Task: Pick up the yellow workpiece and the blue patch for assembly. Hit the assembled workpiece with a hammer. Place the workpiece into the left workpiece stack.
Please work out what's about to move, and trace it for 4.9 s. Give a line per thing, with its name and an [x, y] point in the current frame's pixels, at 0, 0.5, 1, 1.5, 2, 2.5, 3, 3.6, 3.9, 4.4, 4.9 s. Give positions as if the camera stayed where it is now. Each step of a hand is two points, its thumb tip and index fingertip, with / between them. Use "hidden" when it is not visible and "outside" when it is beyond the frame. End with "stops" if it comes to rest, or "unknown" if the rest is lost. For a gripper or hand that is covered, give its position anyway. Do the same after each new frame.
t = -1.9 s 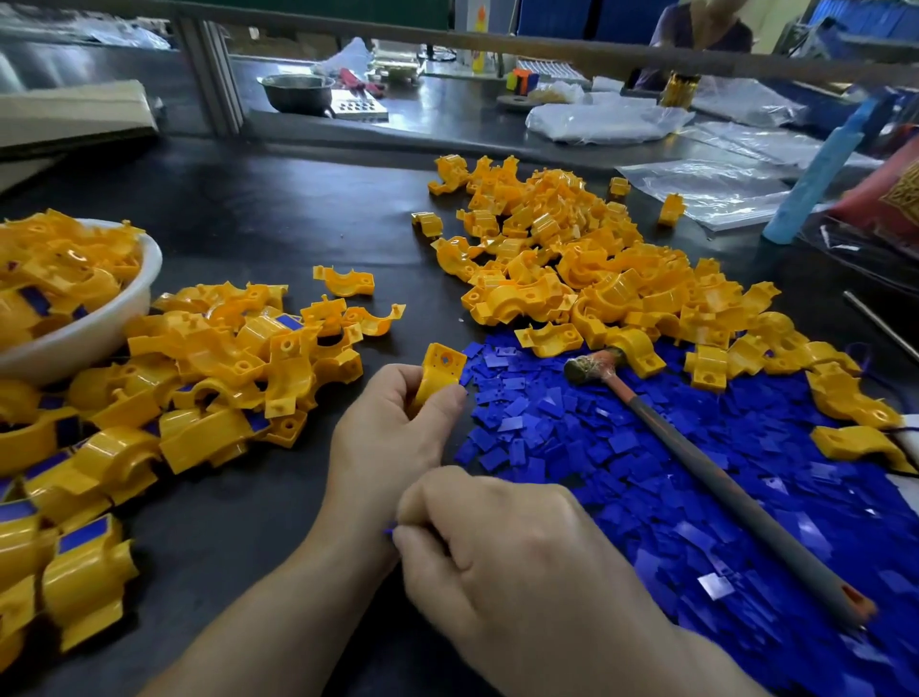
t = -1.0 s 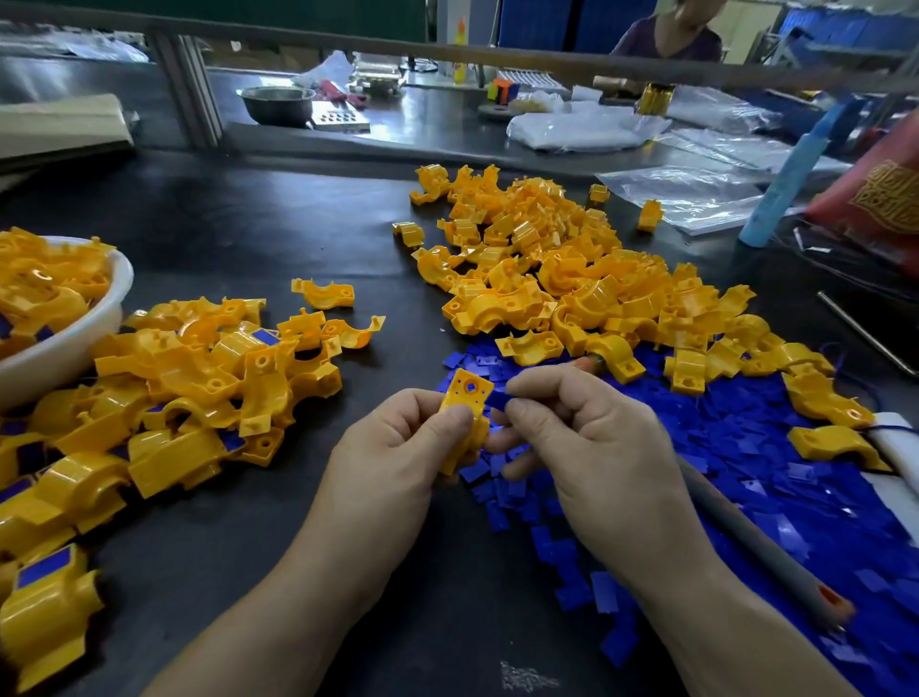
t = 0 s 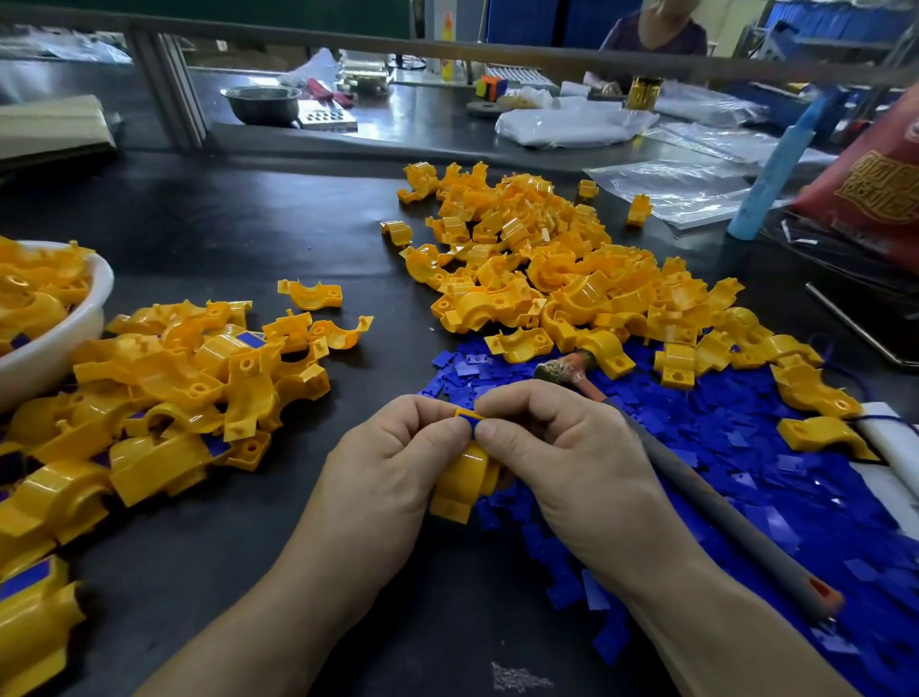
small hammer with grey and orange handle: [681, 476] [676, 477] [672, 478] [554, 502] [521, 512] [516, 494] [705, 470] [705, 475] stops
yellow plastic clamp: [465, 471] [406, 467] [374, 448] [380, 442] [381, 442] [382, 440] [196, 325] hidden hidden hidden hidden
yellow plastic clamp: [518, 345] [518, 345] [518, 345] [518, 345] [518, 345] [518, 345] [518, 345] [512, 319] [509, 307] [447, 400] [420, 391]
small blue patch: [468, 421] [425, 438] [393, 433] [401, 429] [399, 427] [400, 428] hidden hidden hidden hidden hidden
left hand: [460, 418]/[479, 421] [410, 412]/[418, 428] [412, 468]/[371, 415] [407, 446]/[377, 404] [407, 442]/[376, 410] [406, 441]/[372, 409] [160, 310]/[255, 313] [178, 321]/[262, 347] [340, 347]/[386, 372] [434, 409]/[460, 404] [405, 386]/[421, 391]
right hand: [474, 424]/[464, 406] [548, 416]/[547, 354] [649, 474]/[651, 458] [548, 497]/[538, 457] [520, 514]/[502, 429] [514, 496]/[491, 434] [688, 476]/[690, 395] [481, 351]/[486, 326] [505, 301]/[490, 287] [503, 449]/[487, 427] [569, 586]/[585, 526]

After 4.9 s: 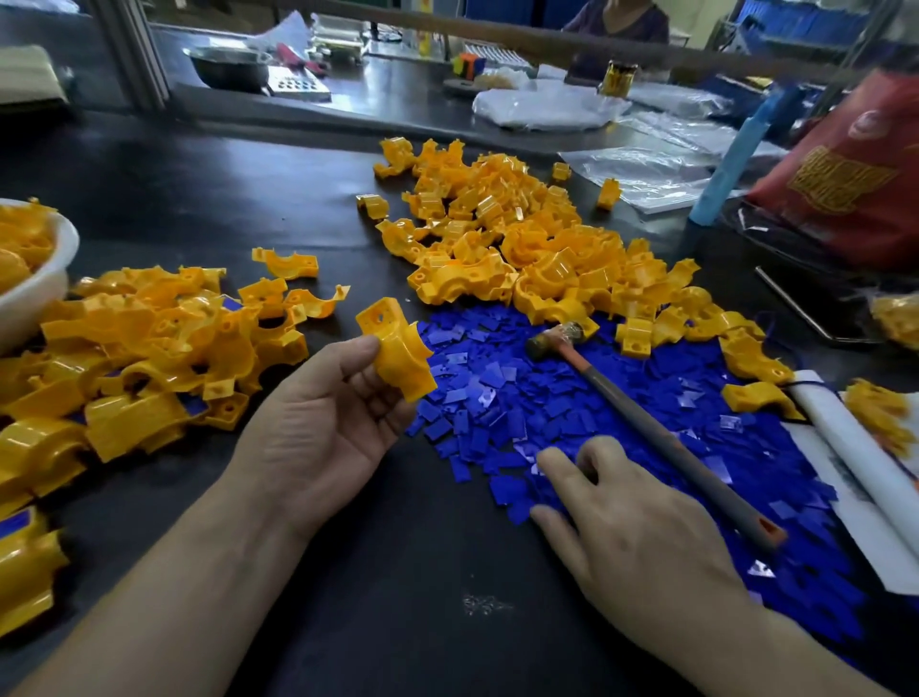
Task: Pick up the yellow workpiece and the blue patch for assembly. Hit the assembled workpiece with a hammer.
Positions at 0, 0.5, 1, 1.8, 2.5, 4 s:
yellow plastic clamp: [398, 349] [426, 383] [443, 405] [449, 426] [468, 437] [366, 402]
small blue patch: hidden hidden hidden [467, 385] [466, 396] [385, 388]
left hand: [384, 343]/[399, 346] [414, 372]/[438, 356] [445, 397]/[449, 372] [463, 389]/[464, 381] [456, 399]/[475, 384] [386, 413]/[350, 373]
right hand: [533, 525]/[548, 475] [537, 393]/[549, 404] [507, 364]/[494, 331] [469, 392]/[460, 383] [471, 391]/[457, 372] [619, 450]/[629, 435]

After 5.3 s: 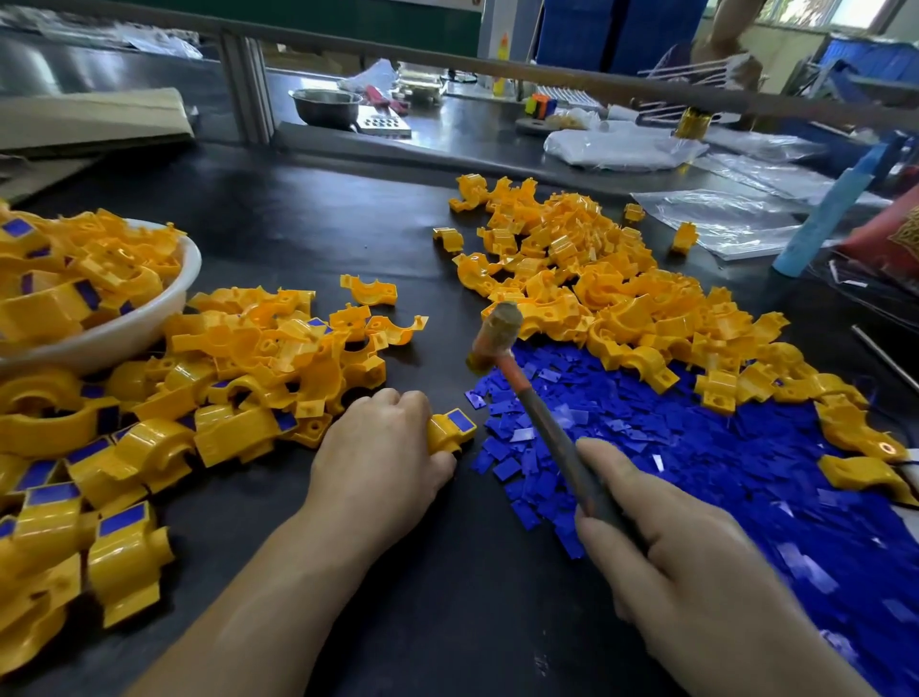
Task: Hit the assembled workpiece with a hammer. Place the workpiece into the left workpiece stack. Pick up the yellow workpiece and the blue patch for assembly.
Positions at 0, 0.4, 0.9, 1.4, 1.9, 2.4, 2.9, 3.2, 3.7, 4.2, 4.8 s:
small hammer with grey and orange handle: [582, 481] [631, 478] [760, 475] stops
yellow plastic clamp: hidden hidden hidden hidden [546, 307] [511, 443] [493, 426] [504, 449] [524, 456] [537, 473] [538, 485]
small blue patch: hidden hidden hidden hidden hidden hidden hidden hidden [560, 420] [544, 427] [546, 433]
left hand: [459, 441]/[430, 402] [461, 431]/[433, 404] [289, 290]/[359, 294] [331, 313]/[368, 355] [441, 348]/[478, 380] [521, 428]/[536, 430] [492, 424]/[498, 401] [512, 441]/[511, 412] [542, 453]/[527, 412] [537, 439]/[545, 426] [542, 444]/[551, 431]
right hand: [568, 519]/[550, 435] [624, 505]/[610, 454] [738, 490]/[737, 431] [532, 328]/[517, 282] [537, 319]/[531, 280] [545, 462]/[530, 404] [582, 444]/[587, 446] [602, 424]/[586, 415] [569, 423]/[566, 414] [545, 433]/[556, 421] [549, 437]/[539, 424]

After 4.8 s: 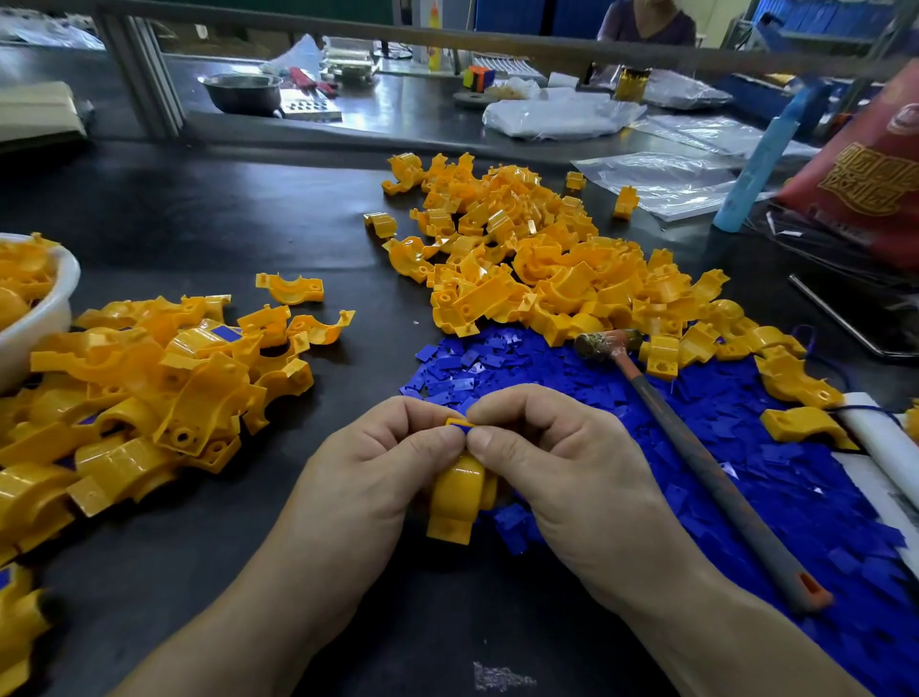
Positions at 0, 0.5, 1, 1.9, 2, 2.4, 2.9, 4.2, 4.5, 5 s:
small hammer with grey and orange handle: [692, 454] [695, 453] [697, 452] [500, 521] [498, 495] [501, 481] [578, 444] hidden [690, 454] [690, 454]
yellow plastic clamp: [458, 489] [388, 466] [377, 445] [388, 438] [388, 439] [389, 439] [387, 424] [117, 360] stops
yellow plastic clamp: hidden hidden hidden hidden hidden hidden hidden [457, 304] [439, 393] [373, 415]
small blue patch: [464, 430] [405, 441] [392, 428] [404, 421] [407, 423] [407, 422] [404, 406] [179, 347] stops
left hand: [455, 444]/[474, 425] [391, 411]/[400, 427] [400, 458]/[362, 416] [403, 440]/[377, 397] [402, 441]/[377, 395] [403, 438]/[375, 391] [401, 428]/[375, 398] [325, 342]/[388, 362] [407, 392]/[443, 395] [364, 381]/[370, 371]
right hand: [468, 433]/[455, 420] [599, 405]/[604, 352] [673, 455]/[668, 424] [500, 523]/[490, 424] [506, 543]/[492, 440] [514, 508]/[495, 421] [580, 465]/[557, 405] [470, 303]/[464, 295] [470, 396]/[452, 388] [415, 498]/[418, 411]

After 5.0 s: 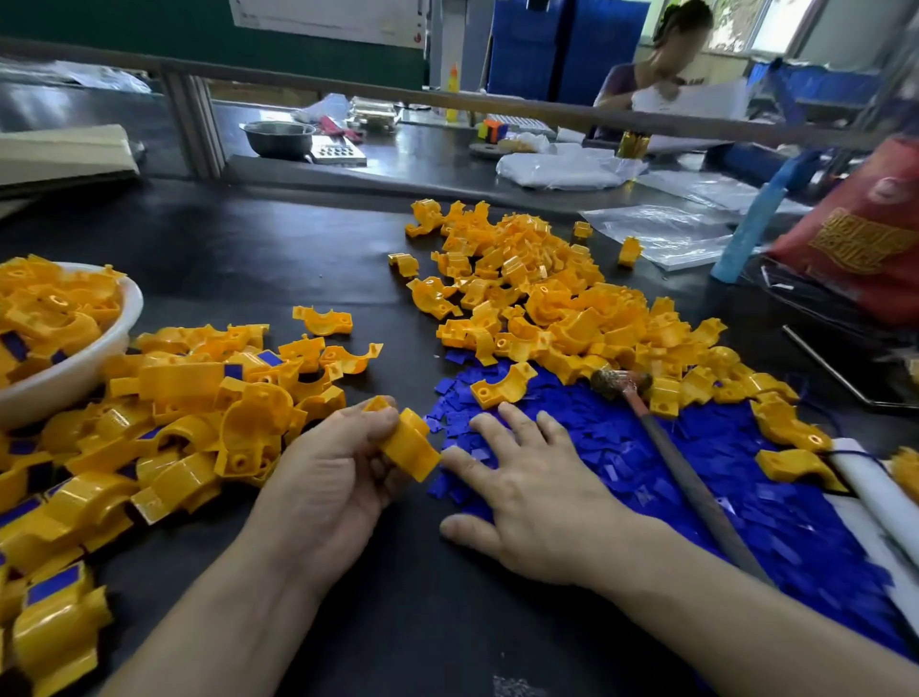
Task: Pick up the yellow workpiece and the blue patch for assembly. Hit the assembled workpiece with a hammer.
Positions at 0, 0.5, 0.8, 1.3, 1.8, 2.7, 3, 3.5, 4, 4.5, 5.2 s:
small hammer with grey and orange handle: [695, 492] [695, 492] [695, 492] [695, 492] [695, 492] [695, 492] [695, 492] [695, 492] [695, 492] [696, 492] [513, 509]
yellow plastic clamp: [404, 440] [435, 471] [443, 480] [467, 483] [478, 490] [482, 499] [483, 497] [477, 513] [405, 477] [384, 469] [392, 459]
small blue patch: hidden hidden hidden hidden [500, 452] [489, 449] [491, 461] [488, 469] [423, 446] [400, 459] [407, 448]
left hand: [398, 409]/[402, 399] [436, 436]/[441, 422] [449, 436]/[463, 420] [466, 455]/[474, 438] [484, 468]/[488, 439] [481, 462]/[493, 444] [480, 461]/[501, 442] [473, 456]/[499, 456] [405, 422]/[422, 432] [417, 478]/[375, 432] [422, 465]/[385, 428]
right hand: [439, 518]/[441, 438] [535, 445]/[537, 446] [539, 405]/[517, 407] [551, 412]/[535, 431] [511, 434]/[491, 449] [498, 442]/[518, 471] [502, 448]/[496, 455] [494, 449]/[488, 463] [557, 434]/[558, 381] [672, 489]/[672, 443] [520, 538]/[507, 462]

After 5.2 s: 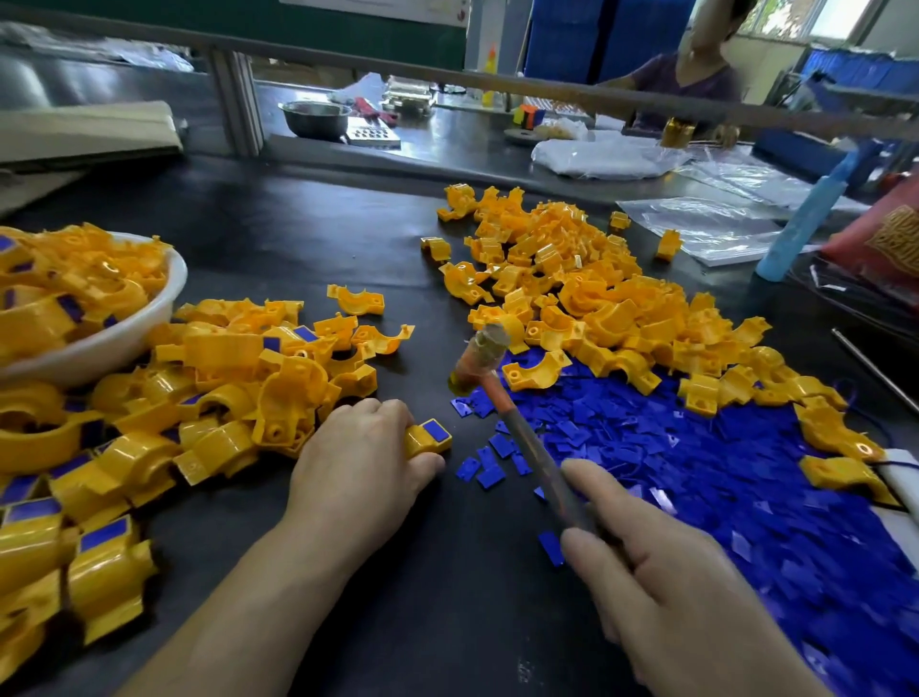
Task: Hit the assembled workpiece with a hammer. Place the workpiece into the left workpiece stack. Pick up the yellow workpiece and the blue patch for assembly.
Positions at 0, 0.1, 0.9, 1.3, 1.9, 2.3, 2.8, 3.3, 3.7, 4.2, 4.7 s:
small hammer with grey and orange handle: [560, 493] [541, 511] [541, 509] [649, 491] [734, 461] [750, 477] stops
yellow plastic clamp: [421, 440] [421, 439] [421, 439] [416, 395] hidden hidden hidden hidden hidden hidden hidden
yellow plastic clamp: [536, 374] [536, 374] [536, 374] [536, 374] [536, 374] [515, 367] [499, 427] [458, 418] [462, 427] [447, 413] [398, 394]
small blue patch: [437, 430] [436, 431] [435, 430] [426, 380] hidden hidden hidden hidden hidden hidden hidden
pile of blue patches: [696, 489] [696, 489] [696, 489] [696, 489] [696, 489] [696, 489] [696, 489] [721, 509] [726, 490] [721, 480] [714, 460]
left hand: [451, 448]/[415, 409] [449, 447]/[415, 411] [447, 442]/[412, 409] [442, 391]/[415, 397] [287, 300]/[363, 306] [373, 338]/[429, 352] [483, 414]/[506, 413] [444, 384]/[462, 396] [448, 390]/[461, 393] [427, 374]/[444, 380] [389, 359]/[404, 342]
right hand: [554, 525]/[546, 448] [541, 534]/[531, 446] [538, 546]/[526, 478] [642, 534]/[617, 460] [706, 445]/[714, 390] [530, 374]/[504, 339] [510, 433]/[483, 419] [608, 614]/[632, 556] [555, 478]/[576, 409] [500, 496]/[504, 409] [455, 411]/[454, 381]

